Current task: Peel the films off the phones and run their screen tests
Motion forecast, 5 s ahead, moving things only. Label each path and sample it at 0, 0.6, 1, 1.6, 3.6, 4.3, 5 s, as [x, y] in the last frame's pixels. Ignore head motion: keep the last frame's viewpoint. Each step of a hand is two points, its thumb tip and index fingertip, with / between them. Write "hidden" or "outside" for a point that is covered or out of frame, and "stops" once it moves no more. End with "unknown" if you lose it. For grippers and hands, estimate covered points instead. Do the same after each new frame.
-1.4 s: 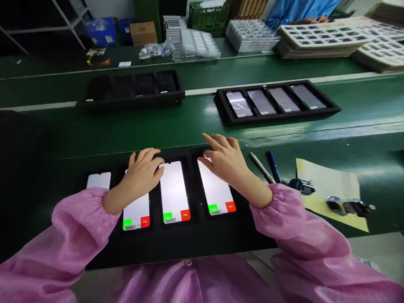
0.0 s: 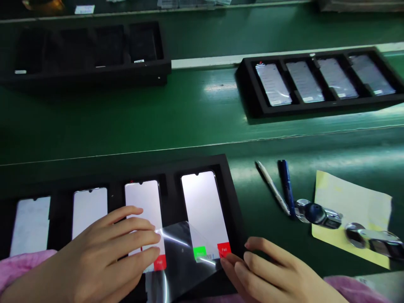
black foam tray of four phones: [117, 234] [126, 227] [131, 222] stops
clear screen film with barcode label: [183, 259] [196, 170] [209, 163] [209, 188] [227, 197] stops
clear screen film with barcode label: [145, 215] [145, 215] [145, 215] [145, 215] [129, 253] [135, 238] [158, 176]
right hand: [251, 285]/[222, 269] [218, 164]/[218, 165] [235, 163]/[233, 163] [224, 207]/[223, 189] [159, 259]/[150, 254] [160, 290]/[148, 274] [163, 176]/[168, 175]

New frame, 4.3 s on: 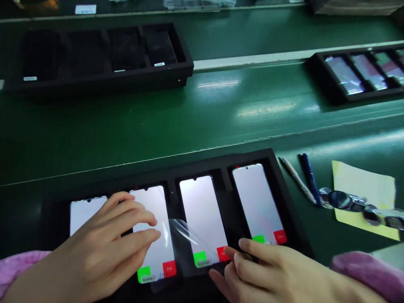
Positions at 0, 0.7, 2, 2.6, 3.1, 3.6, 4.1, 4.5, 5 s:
clear screen film with barcode label: [189, 246] [210, 186] [188, 226] stops
clear screen film with barcode label: [153, 231] [153, 231] outside [142, 245] [149, 234] [141, 203] [134, 239] stops
clear screen film with barcode label: [85, 215] [85, 215] [85, 215] [85, 215] [85, 215] [78, 247] outside [79, 256] [55, 189]
left hand: [138, 234]/[159, 240] [132, 202]/[131, 191] outside [70, 212]/[74, 200] [71, 210]/[74, 201] [64, 242]/[66, 242] outside [4, 235]/[18, 231] [46, 239]/[69, 226]
right hand: [237, 296]/[213, 281] [221, 181]/[225, 180] outside [148, 234]/[145, 246] [131, 265]/[133, 270] [151, 203]/[156, 203] outside [92, 281]/[94, 289] [67, 180]/[86, 174]

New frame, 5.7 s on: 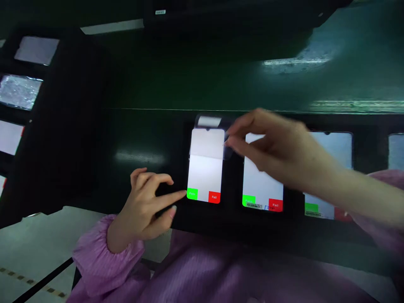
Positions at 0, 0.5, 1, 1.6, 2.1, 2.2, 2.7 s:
clear screen film with barcode label: [210, 139] [207, 163] stops
left hand: [170, 201]/[185, 193] [174, 211]/[186, 196] [201, 210]/[221, 199] [301, 226]/[319, 214] [221, 180]/[221, 152] [224, 185]/[226, 159] [208, 180]/[213, 162]
right hand: [227, 146]/[224, 139] [323, 241]/[304, 217] outside outside [395, 183]/outside [340, 193]/[372, 162] outside

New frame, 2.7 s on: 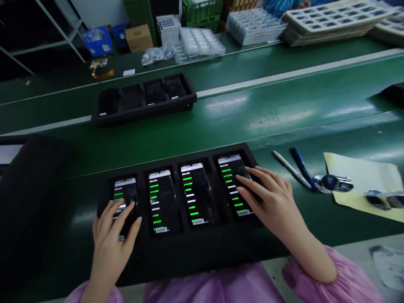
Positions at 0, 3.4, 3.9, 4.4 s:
left hand: [134, 220]/[133, 204] [121, 216]/[112, 202] [116, 227]/[103, 207] [120, 222]/[118, 206]

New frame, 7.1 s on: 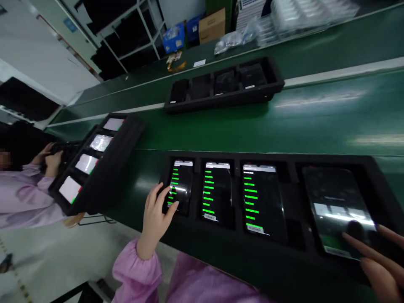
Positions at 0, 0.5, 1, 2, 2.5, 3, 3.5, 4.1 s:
left hand: [173, 201]/[169, 187] [172, 207]/[167, 192] [171, 212]/[171, 200] [172, 211]/[172, 201] [172, 211]/[174, 200] [180, 198]/[173, 183] [211, 216]/[206, 194] [218, 227]/[213, 203]

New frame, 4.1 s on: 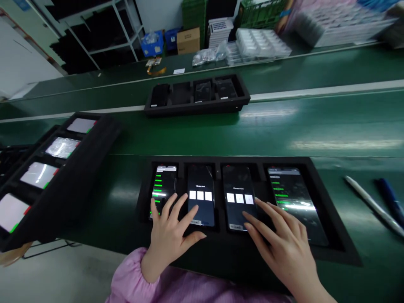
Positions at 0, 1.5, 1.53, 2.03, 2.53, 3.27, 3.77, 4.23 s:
left hand: [204, 231]/[198, 207] [197, 228]/[195, 207] [198, 228]/[195, 207] [210, 222]/[205, 203] [165, 213]/[157, 195] [151, 219]/[148, 205] [190, 229]/[188, 211] [234, 241]/[226, 217]
right hand: [250, 223]/[245, 214] [331, 229]/[314, 214] [331, 230]/[313, 215] [318, 228]/[304, 213] [324, 235]/[306, 219] unknown

